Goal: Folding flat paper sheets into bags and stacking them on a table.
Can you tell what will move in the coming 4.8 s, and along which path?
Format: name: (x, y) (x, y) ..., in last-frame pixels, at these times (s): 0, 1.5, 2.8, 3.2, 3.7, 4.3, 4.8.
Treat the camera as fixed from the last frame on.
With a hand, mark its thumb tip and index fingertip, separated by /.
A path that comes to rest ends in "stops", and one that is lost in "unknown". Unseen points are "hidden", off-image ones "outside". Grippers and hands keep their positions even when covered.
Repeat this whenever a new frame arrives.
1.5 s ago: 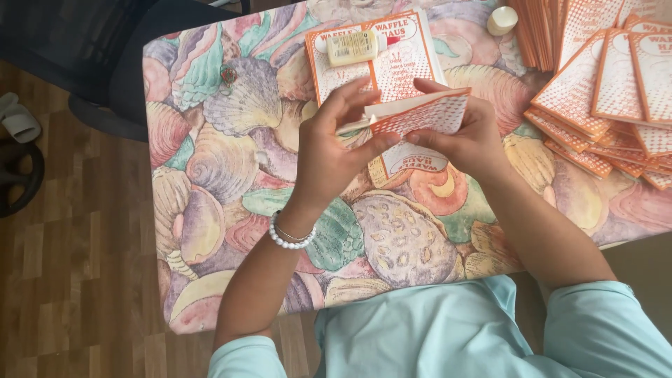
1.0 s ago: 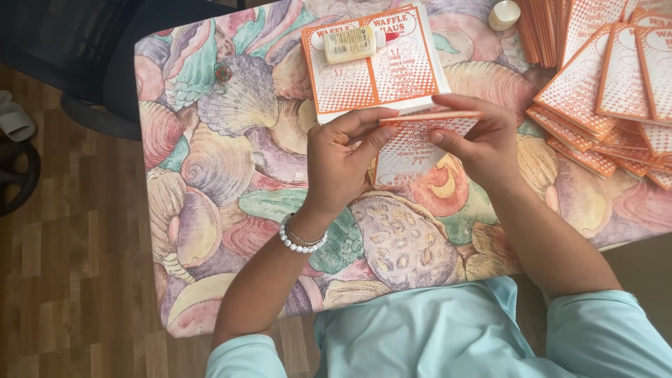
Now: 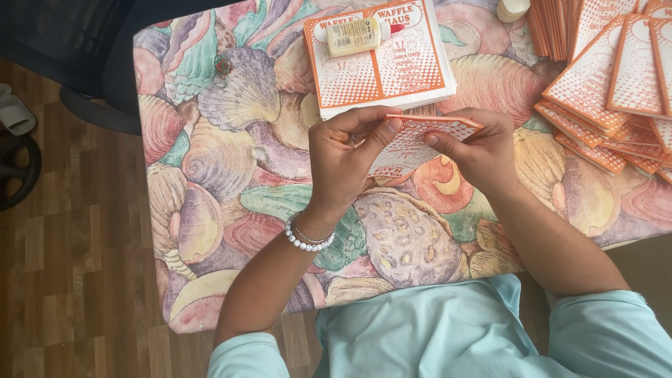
folded orange and white Waffle Haus paper bag: (415, 142) (394, 135) (412, 151) (394, 125) (426, 172) stops
left hand: (401, 121)/(400, 112) (378, 107)/(376, 100) (373, 118)/(374, 120) (353, 121)/(342, 97) (371, 170)/(376, 160) (390, 201)/(393, 165) (391, 202)/(393, 161)
right hand: (420, 136)/(430, 122) (437, 132)/(442, 117) (415, 102)/(431, 71) (375, 143)/(378, 145) (412, 204)/(406, 204) (419, 204)/(418, 202) (427, 203)/(417, 202)

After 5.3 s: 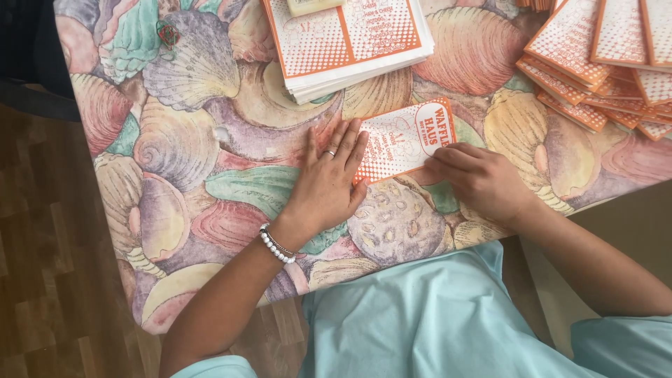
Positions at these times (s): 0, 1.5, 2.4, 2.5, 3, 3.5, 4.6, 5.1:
left hand: (366, 181)/(367, 133) (366, 184)/(370, 127) (362, 173)/(384, 135) (358, 172)/(373, 137) (358, 179)/(379, 142) (358, 179)/(371, 141) stops
right hand: (444, 169)/(433, 167) (386, 131)/(372, 116) (422, 183)/(414, 176) (421, 182)/(412, 175) (408, 177)/(398, 176) (423, 183)/(407, 174) (418, 180)/(408, 178) (392, 137)/(367, 116)

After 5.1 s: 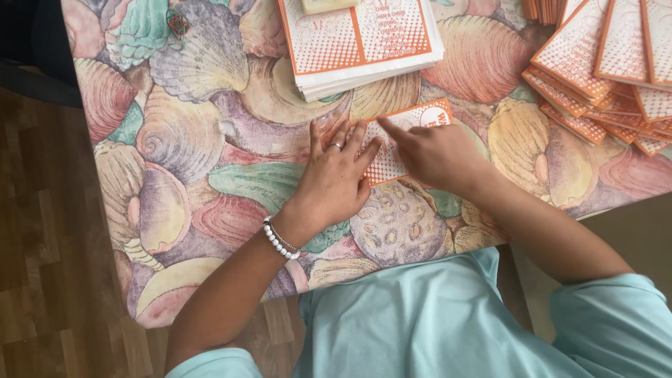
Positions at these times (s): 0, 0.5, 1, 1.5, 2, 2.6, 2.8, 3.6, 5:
folded orange and white Waffle Haus paper bag: (397, 145) (406, 144) (408, 142) (465, 84) outside (642, 114) stops
left hand: (365, 180)/(378, 140) (379, 128)/(379, 106) (397, 118)/(388, 113) (420, 91)/(408, 97) (332, 87)/(322, 56) (329, 67)/(325, 63) (322, 62)/(320, 49) (316, 58)/(309, 50) (302, 57)/(308, 48)
right hand: (402, 139)/(378, 117) (448, 118)/(433, 108) (433, 123)/(445, 121) (480, 82)/(501, 47) outside (351, 58)/(347, 61) (343, 61)/(347, 66) (343, 57)/(341, 54) (337, 60)/(337, 54)

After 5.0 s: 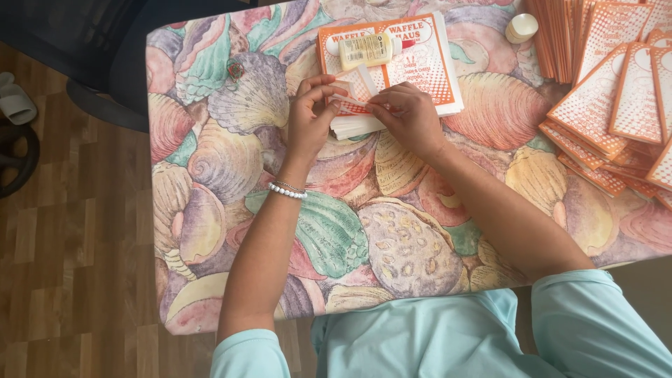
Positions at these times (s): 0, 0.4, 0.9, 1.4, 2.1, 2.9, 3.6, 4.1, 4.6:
flat printed Waffle Haus paper sheet: (386, 71) (389, 66) (387, 69) outside (358, 111) (378, 157) (395, 140) (374, 143) (371, 124)
small glue bottle with red tip: (370, 49) (370, 49) (375, 14) (364, 54) (361, 63) stops
left hand: (340, 102)/(346, 95) (340, 104)/(343, 70) (348, 78)/(341, 68) outside (297, 116)/(300, 116) (276, 129)/(285, 125) (310, 170)/(326, 115) (311, 140)/(319, 129) (304, 138)/(312, 129)
right hand: (370, 107)/(371, 102) (372, 98)/(370, 78) (377, 38)/(375, 1) (362, 78)/(360, 43) (396, 124)/(410, 107) (426, 141)/(424, 124) (423, 128)/(425, 111) (406, 137)/(418, 102) (412, 130)/(425, 105)

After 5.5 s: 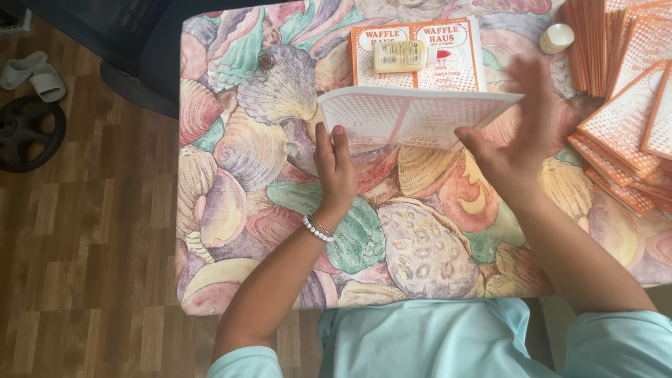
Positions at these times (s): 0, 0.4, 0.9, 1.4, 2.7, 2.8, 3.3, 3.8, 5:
flat printed Waffle Haus paper sheet: (403, 118) (400, 120) (427, 220) (423, 209) stops
left hand: (338, 129)/(342, 143) (337, 131)/(344, 137) (358, 196)/(353, 180) (366, 164)/(372, 158) (361, 165)/(364, 163) (361, 165)/(364, 163) (361, 166)/(375, 166) (372, 167)/(366, 173) (374, 169)/(368, 170)
right hand: (460, 130)/(539, 60) (391, 93)/(398, 68) (423, 143)/(419, 145) (409, 160)/(404, 155) (413, 157)/(412, 154) (415, 157)/(413, 155) (419, 167)/(411, 166) (412, 171)/(417, 169) (415, 176)/(392, 166)

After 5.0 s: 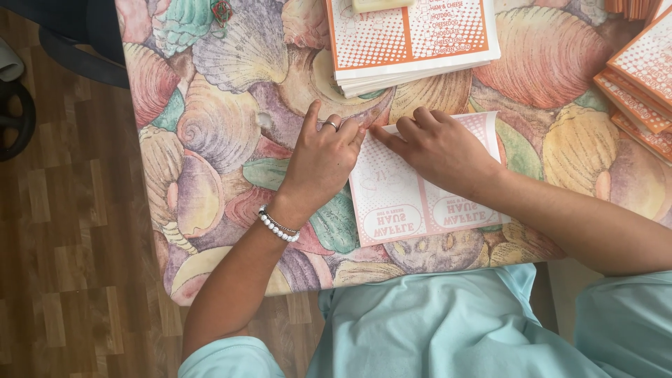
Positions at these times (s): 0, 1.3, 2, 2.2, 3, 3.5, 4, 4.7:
left hand: (360, 138)/(354, 139) (373, 154)/(385, 126) (381, 156)/(408, 123) (383, 152)/(407, 123) (389, 154)/(420, 120) (394, 150)/(424, 124) stops
right hand: (408, 142)/(382, 132) (442, 131)/(432, 126) (465, 131)/(446, 122) (467, 131)/(443, 121) (475, 124)/(463, 123) (478, 122)/(457, 122) (481, 119)/(477, 123) (460, 131)/(449, 132)

